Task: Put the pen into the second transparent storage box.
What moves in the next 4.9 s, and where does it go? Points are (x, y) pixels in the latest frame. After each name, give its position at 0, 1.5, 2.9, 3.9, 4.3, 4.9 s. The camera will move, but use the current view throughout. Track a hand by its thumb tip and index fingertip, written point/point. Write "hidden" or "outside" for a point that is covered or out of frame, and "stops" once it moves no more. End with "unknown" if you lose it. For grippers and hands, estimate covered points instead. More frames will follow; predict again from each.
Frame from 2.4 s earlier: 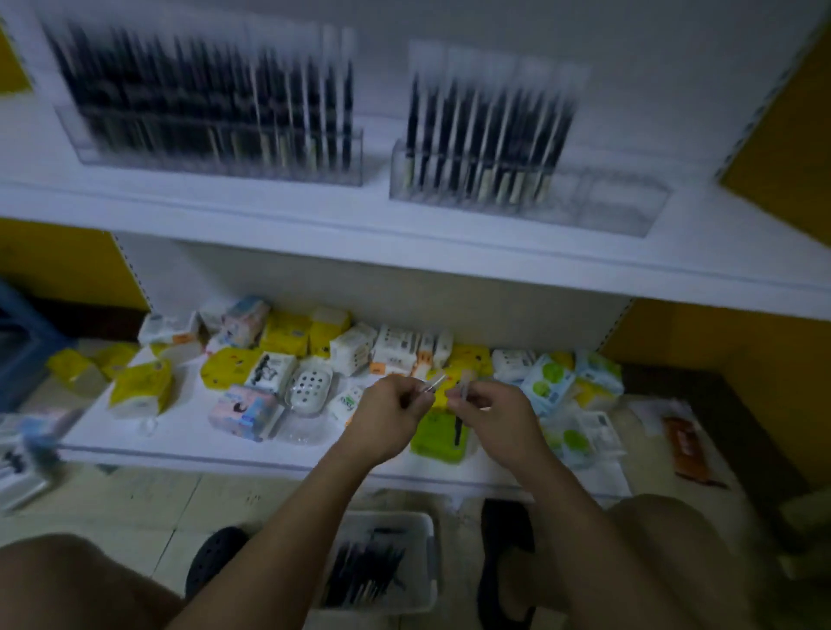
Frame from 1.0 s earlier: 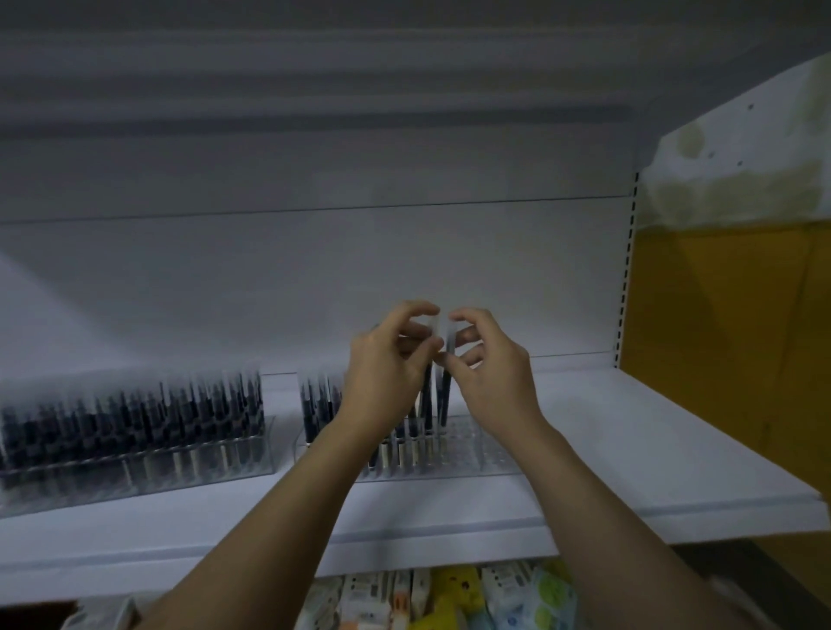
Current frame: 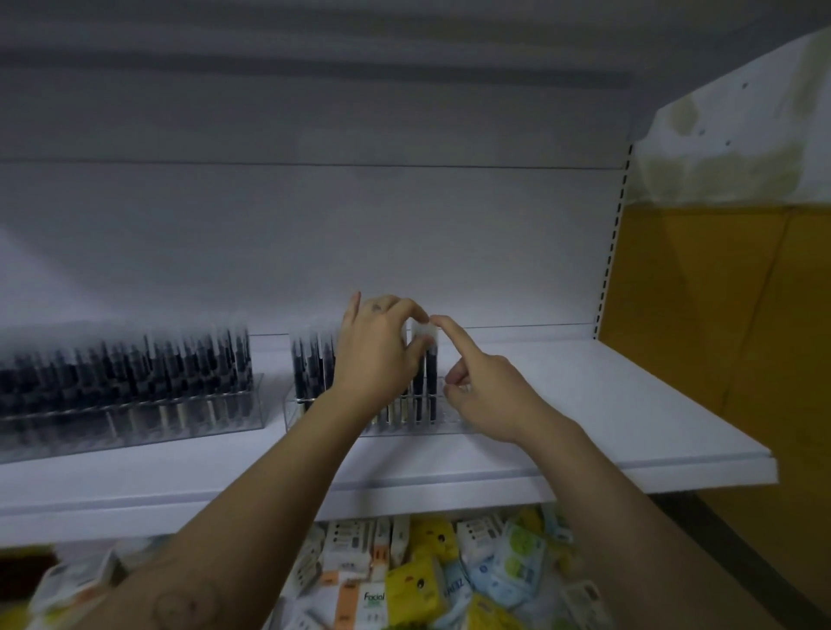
left hand: (431, 327)/(424, 317) outside outside outside outside outside
right hand: (444, 384)/(433, 311) outside outside outside outside outside

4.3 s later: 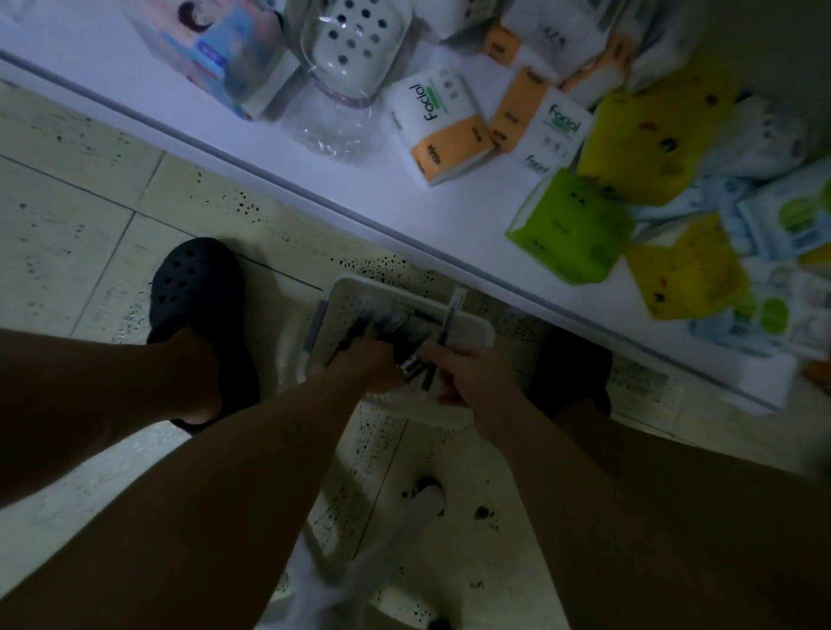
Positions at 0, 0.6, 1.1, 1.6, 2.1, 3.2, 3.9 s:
black pen with clear cap: hidden (418, 338) (695, 292) hidden hidden hidden hidden
black pen with clear cap: (443, 338) (469, 372) (647, 329) hidden hidden hidden hidden
left hand: (406, 366)/(395, 360) (413, 356)/(424, 326) (700, 294)/(731, 287) unknown
right hand: (426, 345)/(425, 358) (468, 375)/(460, 381) (712, 346)/outside unknown

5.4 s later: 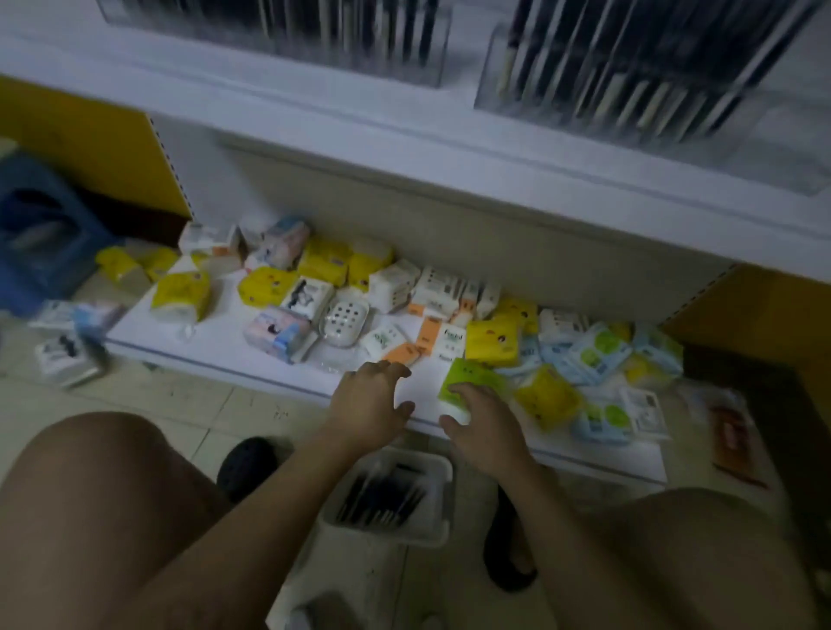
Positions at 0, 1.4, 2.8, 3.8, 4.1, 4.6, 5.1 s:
black pen with clear cap: hidden hidden (367, 438) (672, 221) outside outside (806, 17)
black pen with clear cap: hidden hidden (408, 439) (730, 242) outside outside outside
left hand: (416, 399)/(410, 364) (362, 518)/(362, 518) (366, 427)/(358, 420) (729, 159)/(776, 100) outside outside outside
right hand: (439, 412)/(446, 383) (407, 514)/(406, 515) (397, 450)/(406, 441) (728, 192)/(804, 102) outside outside outside

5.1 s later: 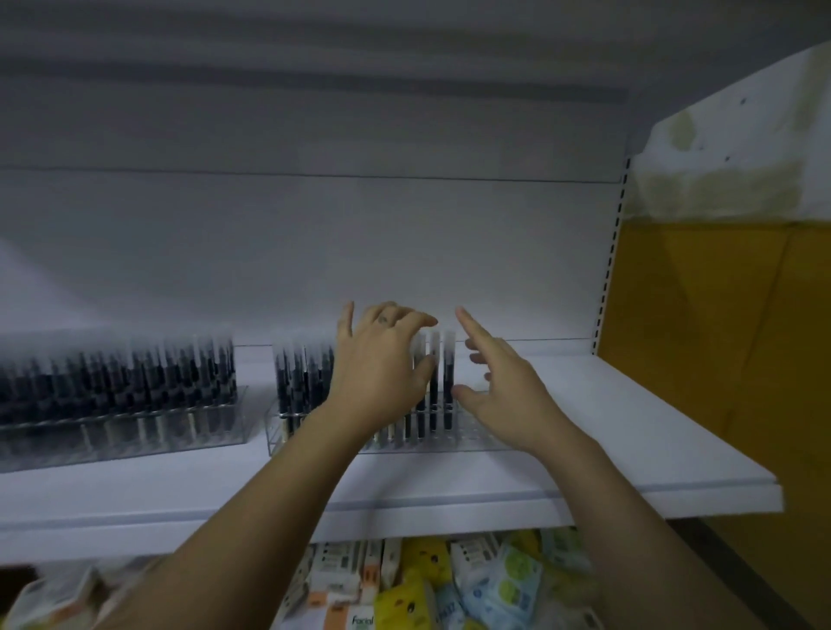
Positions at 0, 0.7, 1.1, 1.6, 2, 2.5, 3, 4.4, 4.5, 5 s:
black pen with clear cap: hidden hidden hidden hidden hidden hidden hidden outside outside (441, 470)
black pen with clear cap: hidden hidden hidden hidden hidden hidden hidden outside outside (474, 452)
left hand: (435, 348)/(437, 315) outside outside outside outside outside outside outside (341, 612)/(350, 617) (444, 418)/(451, 395)
right hand: (452, 383)/(457, 307) outside outside outside outside outside outside outside outside (463, 436)/(485, 360)

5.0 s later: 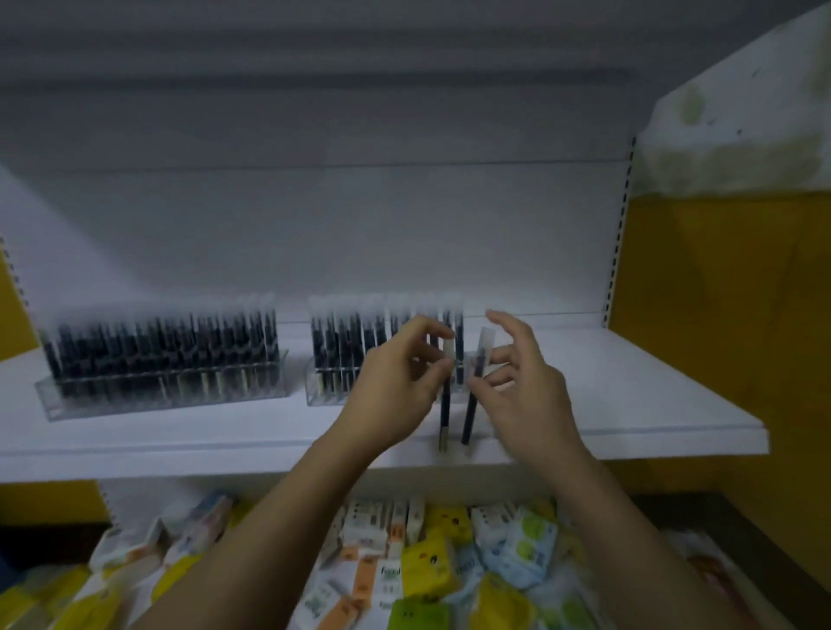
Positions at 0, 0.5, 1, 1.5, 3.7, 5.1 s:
black pen with clear cap: (447, 394) (457, 318) (450, 337) (443, 349) hidden hidden
black pen with clear cap: (476, 387) (475, 316) (463, 339) (457, 346) hidden hidden
left hand: (450, 356)/(455, 336) (458, 286)/(459, 270) (453, 293)/(450, 282) (436, 341)/(435, 307) outside outside
right hand: (467, 375)/(485, 311) (470, 287)/(481, 253) (467, 338)/(463, 288) (448, 374)/(459, 292) outside outside

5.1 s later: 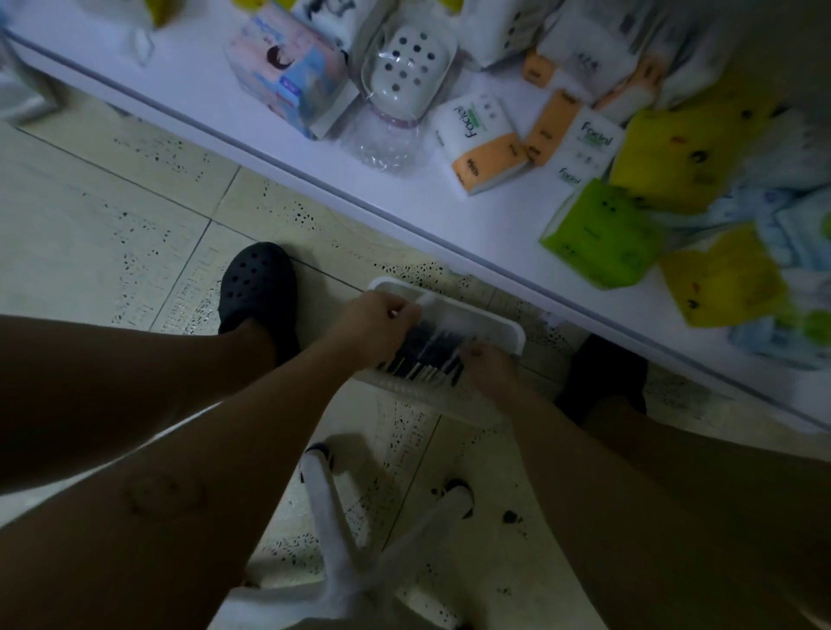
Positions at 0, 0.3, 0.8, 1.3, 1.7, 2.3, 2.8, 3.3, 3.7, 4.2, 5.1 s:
black pen with clear cap: (405, 312) (418, 298) outside hidden hidden hidden hidden hidden hidden hidden hidden
black pen with clear cap: (461, 364) (486, 369) outside hidden hidden hidden hidden hidden hidden hidden hidden
left hand: (417, 300)/(417, 318) (438, 302)/(433, 306) outside unknown
right hand: (466, 353)/(457, 359) (482, 373)/(475, 368) outside unknown

